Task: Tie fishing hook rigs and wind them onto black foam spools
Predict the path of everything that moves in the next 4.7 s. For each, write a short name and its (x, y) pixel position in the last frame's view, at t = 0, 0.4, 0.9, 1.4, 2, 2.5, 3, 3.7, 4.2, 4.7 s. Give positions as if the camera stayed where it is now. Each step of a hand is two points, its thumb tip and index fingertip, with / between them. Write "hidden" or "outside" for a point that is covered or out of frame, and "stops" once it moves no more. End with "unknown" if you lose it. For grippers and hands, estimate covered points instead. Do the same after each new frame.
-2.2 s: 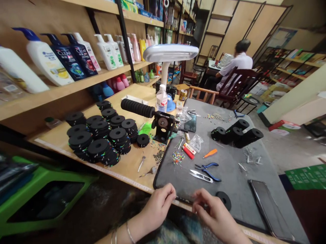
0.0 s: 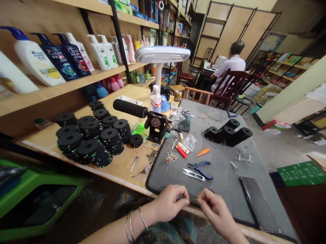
black foam spool: (209, 193) (209, 193) (209, 193) (209, 193) (209, 193) (209, 193) (209, 193) (207, 200) (211, 200) hidden
thin fishing line rig: (194, 201) (194, 203) (192, 199) (193, 202) (192, 201) (193, 202) (189, 196) (172, 202) (170, 207) hidden
left hand: (188, 202)/(190, 205) (190, 202)/(193, 206) (188, 197)/(189, 202) (189, 199)/(190, 203) (189, 201)/(190, 204) (189, 201)/(190, 205) (184, 195)/(184, 199) (169, 201)/(170, 207) (166, 208)/(167, 211) (172, 224)/(179, 192)
right hand: (198, 197)/(201, 207) (195, 200)/(199, 210) (196, 198)/(198, 206) (196, 202)/(198, 206) (194, 201)/(193, 206) (195, 202)/(198, 208) (195, 204)/(192, 196) (208, 197)/(210, 194) (213, 195)/(217, 191) unknown

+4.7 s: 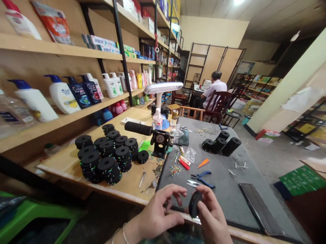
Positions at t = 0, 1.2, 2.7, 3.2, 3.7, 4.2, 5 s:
black foam spool: hidden (189, 192) (191, 207) (189, 200) (187, 197) (187, 198) (187, 203)
thin fishing line rig: hidden (193, 193) (191, 205) hidden hidden hidden hidden
left hand: (184, 220)/(187, 193) (190, 201)/(190, 185) (186, 216)/(190, 198) (190, 205)/(189, 198) (186, 198)/(182, 195) (187, 202)/(185, 199) (189, 196)/(183, 195)

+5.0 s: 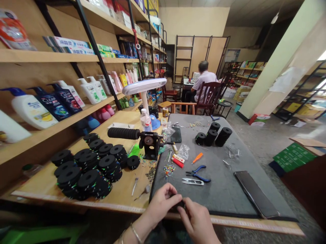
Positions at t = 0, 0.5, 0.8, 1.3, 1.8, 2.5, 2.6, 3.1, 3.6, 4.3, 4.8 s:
black foam spool: (181, 203) (179, 202) (181, 203) (182, 204) (182, 207) (180, 205) (181, 205) (179, 204) (178, 203) (177, 212) (180, 216)
left hand: (181, 196)/(177, 196) (176, 193)/(177, 194) (179, 197)/(177, 198) (178, 196)/(178, 195) (180, 203)/(179, 197) (175, 206)/(175, 195) (174, 205)/(174, 194) (174, 202)/(174, 194) (173, 200)/(175, 192) (182, 205)/(182, 195) (187, 204)/(186, 204)
right hand: (180, 207)/(180, 210) (180, 206)/(176, 203) (181, 208)/(177, 204) (182, 209)/(178, 202) (180, 210)/(178, 206) (181, 213)/(179, 203) (182, 213)/(180, 202) (188, 206)/(183, 207) (188, 205)/(183, 205) (187, 211)/(180, 205) (188, 212)/(183, 213)

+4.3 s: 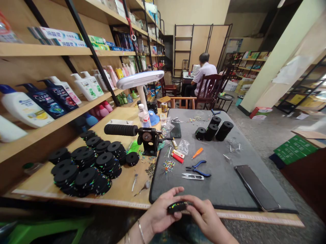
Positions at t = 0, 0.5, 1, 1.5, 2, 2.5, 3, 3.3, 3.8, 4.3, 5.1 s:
black foam spool: (177, 207) (180, 211) (181, 207) (181, 207) (182, 205) (188, 200) (187, 205) (185, 202) (184, 200) (185, 203) (182, 207)
left hand: (182, 200)/(182, 190) (187, 200)/(186, 200) (186, 197)/(187, 197) (186, 197)/(187, 196) (185, 196)/(186, 192) (186, 199)/(183, 196) (188, 200)/(185, 200) (189, 203)/(186, 200) (184, 196)/(181, 195) (188, 202)/(184, 201) (185, 210)/(183, 196)
right hand: (187, 206)/(180, 200) (188, 206)/(184, 207) (195, 203)/(196, 209) (191, 204)/(190, 210) (187, 205)/(183, 199) (187, 204)/(188, 204) (188, 207)/(190, 208) (190, 207)/(189, 205) (194, 202)/(188, 198) (190, 204)/(185, 206) (190, 201)/(185, 204)

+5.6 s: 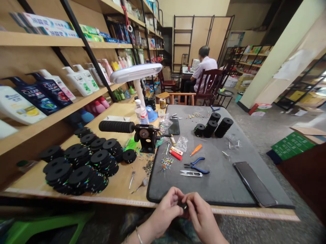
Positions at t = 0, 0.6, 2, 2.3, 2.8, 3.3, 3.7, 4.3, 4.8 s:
black foam spool: (183, 207) (182, 204) (159, 199) (149, 199) (149, 200) (149, 199) (151, 196) (155, 198) (156, 199)
left hand: (181, 214)/(182, 200) (185, 211)/(183, 202) (158, 202)/(156, 195) (150, 201)/(146, 197) (150, 201)/(147, 196) (149, 201)/(147, 196) (151, 201)/(147, 195) (159, 201)/(153, 196) (159, 202)/(154, 196)
right hand: (188, 201)/(184, 205) (187, 204)/(184, 208) (176, 189)/(176, 191) (175, 179)/(173, 182) (172, 168)/(171, 169) (172, 167)/(170, 169) (173, 172)/(174, 177) (165, 196)/(165, 202) (165, 197)/(165, 203)

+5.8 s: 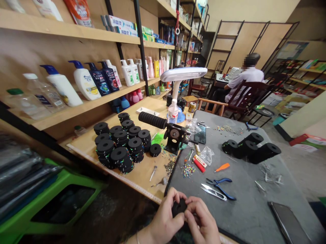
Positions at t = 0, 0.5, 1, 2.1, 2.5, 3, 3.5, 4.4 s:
black foam spool: (179, 208) (180, 208) (181, 210) (182, 209) (182, 208) (181, 204) (179, 207) (178, 232)
left hand: (182, 215)/(179, 205) (184, 217)/(180, 203) (184, 219)/(180, 204) (187, 216)/(182, 203) (186, 215)/(182, 202) (180, 214)/(181, 196) (179, 217)/(178, 201) outside/(177, 229)
right hand: (188, 210)/(186, 218) (192, 207)/(186, 201) (188, 209)/(188, 216) (188, 215)/(189, 219) (188, 214)/(190, 220) (190, 204)/(190, 210) (188, 212)/(187, 215) (187, 242)/outside

